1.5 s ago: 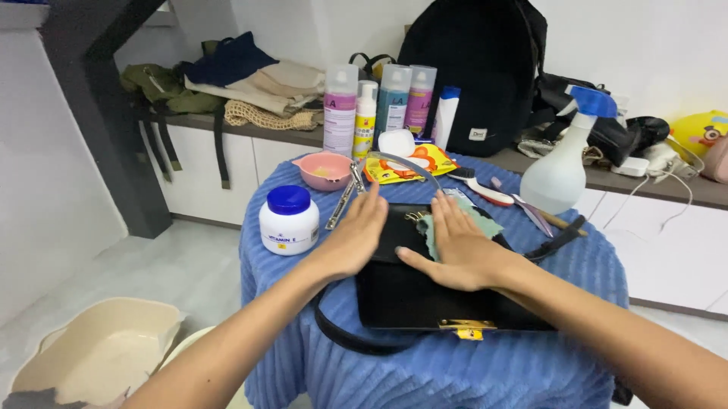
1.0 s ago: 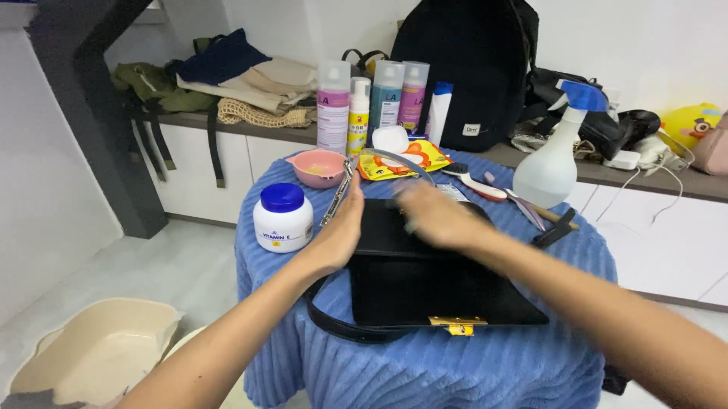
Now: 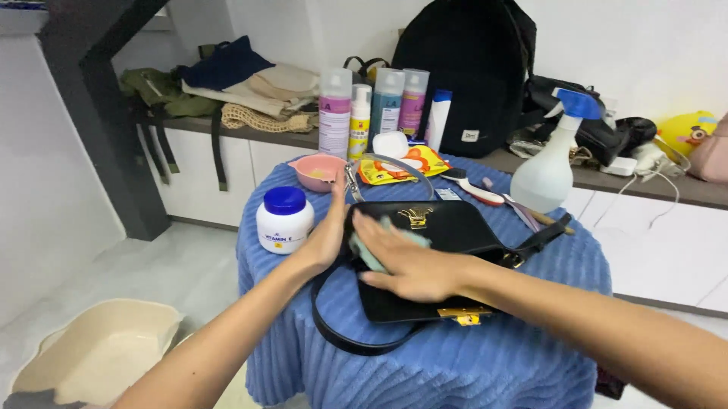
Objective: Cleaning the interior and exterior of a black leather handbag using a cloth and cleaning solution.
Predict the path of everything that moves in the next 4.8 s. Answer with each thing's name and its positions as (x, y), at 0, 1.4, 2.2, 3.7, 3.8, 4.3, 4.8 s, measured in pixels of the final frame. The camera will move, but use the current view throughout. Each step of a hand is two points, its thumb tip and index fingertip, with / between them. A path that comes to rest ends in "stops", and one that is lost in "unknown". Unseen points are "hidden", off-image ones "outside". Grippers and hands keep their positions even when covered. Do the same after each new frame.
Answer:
black leather handbag: (430, 259) (439, 259) (435, 259) (447, 260) stops
green cloth: (384, 244) (397, 294) (506, 290) (414, 235) (411, 235) (444, 240) (452, 282)
left hand: (336, 175)/(339, 164) (387, 231)/(380, 199) (386, 217)/(376, 199) (393, 222)/(376, 203) (392, 223)/(376, 202) (389, 229)/(375, 202) (390, 229)/(376, 203)
right hand: (359, 272)/(354, 221) (387, 357)/(370, 274) (502, 306)/(479, 278) (383, 248)/(376, 250) (385, 246)/(375, 251) (450, 241)/(453, 259) (455, 298)/(424, 289)

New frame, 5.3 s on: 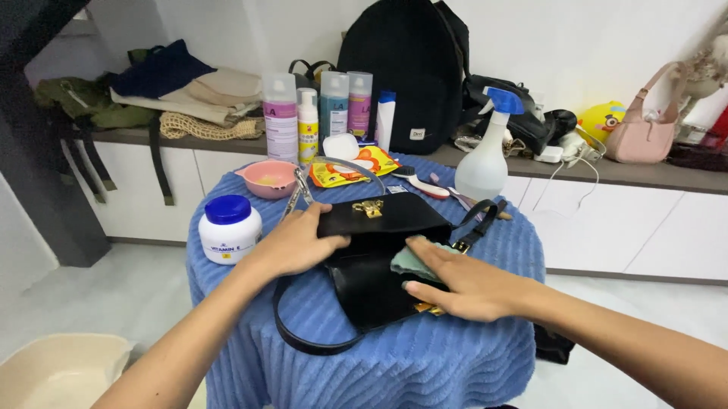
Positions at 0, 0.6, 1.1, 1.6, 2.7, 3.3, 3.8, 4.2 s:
black leather handbag: (389, 256) (389, 259) (381, 246) (385, 248) (397, 255) (407, 254) (400, 261) (395, 260)
green cloth: (419, 261) (420, 263) (375, 243) (380, 259) (483, 243) (389, 223) (410, 231) (413, 225)
left hand: (345, 241)/(326, 208) (352, 244)/(392, 197) (349, 235)/(385, 194) (360, 225)/(370, 213) (371, 215)/(377, 206) (374, 221)/(380, 216) (368, 226)/(378, 218) (413, 217)/(408, 202)
right hand: (406, 285)/(410, 244) (411, 292)/(411, 253) (340, 271)/(372, 249) (370, 279)/(368, 259) (497, 226)/(477, 239) (419, 180)/(363, 195) (431, 218)/(422, 221) (413, 216)/(408, 206)

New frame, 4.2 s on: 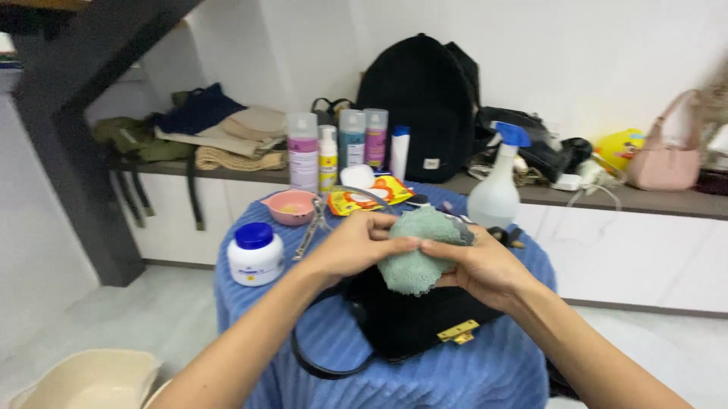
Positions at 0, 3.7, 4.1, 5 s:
green cloth: (419, 250) hidden (157, 335) (157, 335)
pink and grey cloth: hidden (219, 276) (400, 238) (408, 233)
left hand: (418, 243)/(415, 229) (254, 236)/(203, 248) (412, 166)/(379, 187) (362, 219)/(365, 224)
right hand: (418, 242)/(415, 232) (437, 193)/(434, 197) (405, 229)/(403, 240) (401, 257)/(395, 224)

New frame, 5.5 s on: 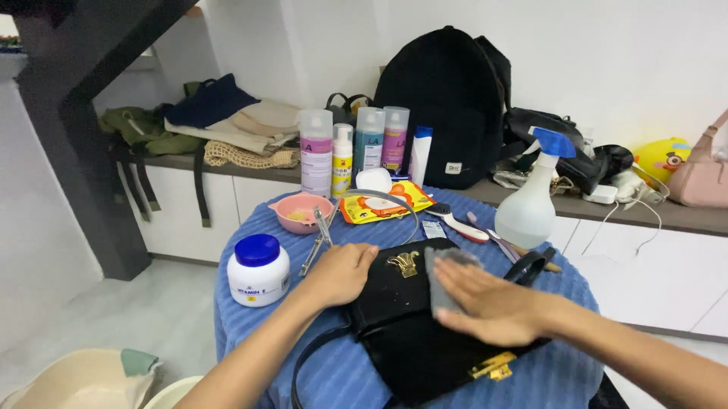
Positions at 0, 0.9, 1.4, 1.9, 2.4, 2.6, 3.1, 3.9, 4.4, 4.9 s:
pink and grey cloth: (449, 278) (424, 252) (428, 287) (432, 270) (427, 275) (433, 279) (434, 275) (437, 251) (423, 238) (414, 247)
left hand: (379, 248)/(366, 275) (375, 247)/(373, 252) (378, 251)/(376, 257) (375, 249)/(374, 252) (377, 249)/(373, 252) (379, 251)/(374, 251) (384, 254)/(372, 250) (382, 250)/(374, 251) (378, 245)/(373, 253) (363, 242)/(361, 225)
right hand: (433, 311)/(428, 265) (393, 274)/(420, 234) (410, 343)/(412, 273) (403, 308)/(414, 264) (427, 279)/(410, 260) (422, 266)/(404, 258) (413, 258)/(396, 249) (434, 266)/(441, 243) (421, 236)/(411, 240) (357, 237)/(360, 272)

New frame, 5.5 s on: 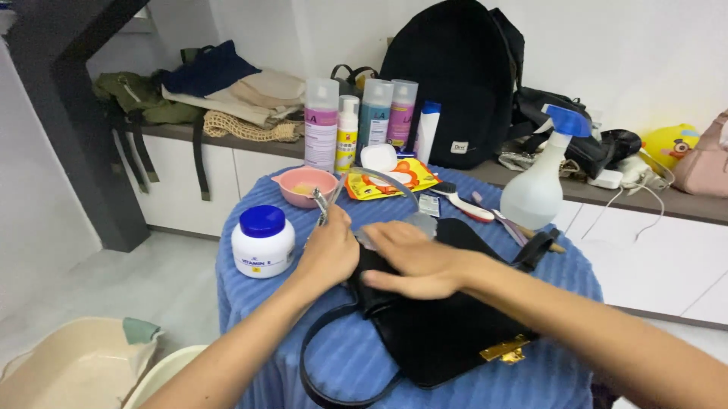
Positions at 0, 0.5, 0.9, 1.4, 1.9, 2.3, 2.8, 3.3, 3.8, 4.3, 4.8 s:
black leather handbag: (438, 304) (438, 294) (439, 292) (448, 293) (448, 298) (456, 300) (455, 291) (460, 291) (458, 290) (458, 295) (465, 290)
pink and grey cloth: (409, 229) (426, 275) (413, 285) (409, 262) (457, 290) (483, 281) (403, 234) (406, 247) (393, 227) (411, 241) (401, 246)
left hand: (344, 225)/(344, 222) (349, 228)/(356, 229) (347, 228)/(358, 232) (357, 228)/(365, 239) (361, 225)/(358, 228) (479, 314)/(476, 300) (409, 230)/(404, 224) (404, 245)/(396, 235) (394, 207)/(389, 209) (410, 251)/(400, 234) (409, 286)/(400, 244)
right hand: (359, 279)/(363, 235) (402, 353)/(382, 276) (379, 352)/(373, 284) (355, 323)/(364, 256) (448, 269)/(430, 249) (439, 184)/(429, 185) (452, 192)/(429, 206) (470, 183)/(431, 214) (466, 185)/(430, 213) (454, 192)/(427, 216) (459, 188)/(427, 215)

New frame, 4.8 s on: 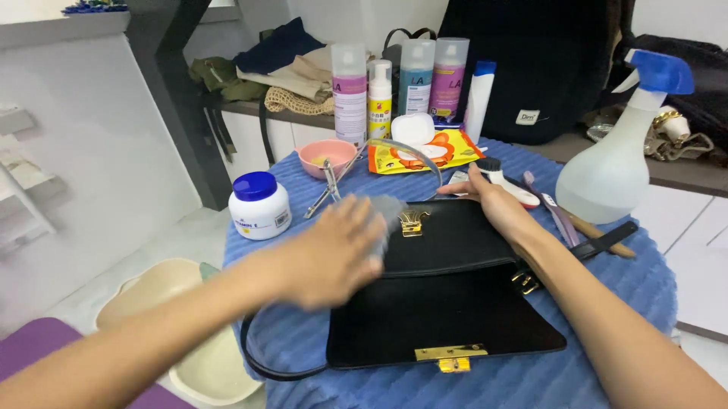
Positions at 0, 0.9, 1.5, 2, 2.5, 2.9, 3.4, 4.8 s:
pink and grey cloth: (375, 222) (358, 231) (411, 252) (376, 217) (415, 220) (412, 221) (378, 242) (459, 251)
left hand: (373, 264)/(379, 220) (396, 268)/(364, 232) (452, 295)/(421, 260) (368, 222)/(370, 219) (424, 202)/(423, 205) (417, 203)/(409, 209) (378, 224)/(379, 224) (424, 284)/(481, 261)
right hand: (473, 163)/(438, 193) (466, 168)/(432, 197) (465, 172)/(431, 200) (469, 174)/(437, 199) (465, 171)/(432, 198) (465, 175)/(430, 200) (468, 176)/(436, 200) (514, 156)/(445, 177)

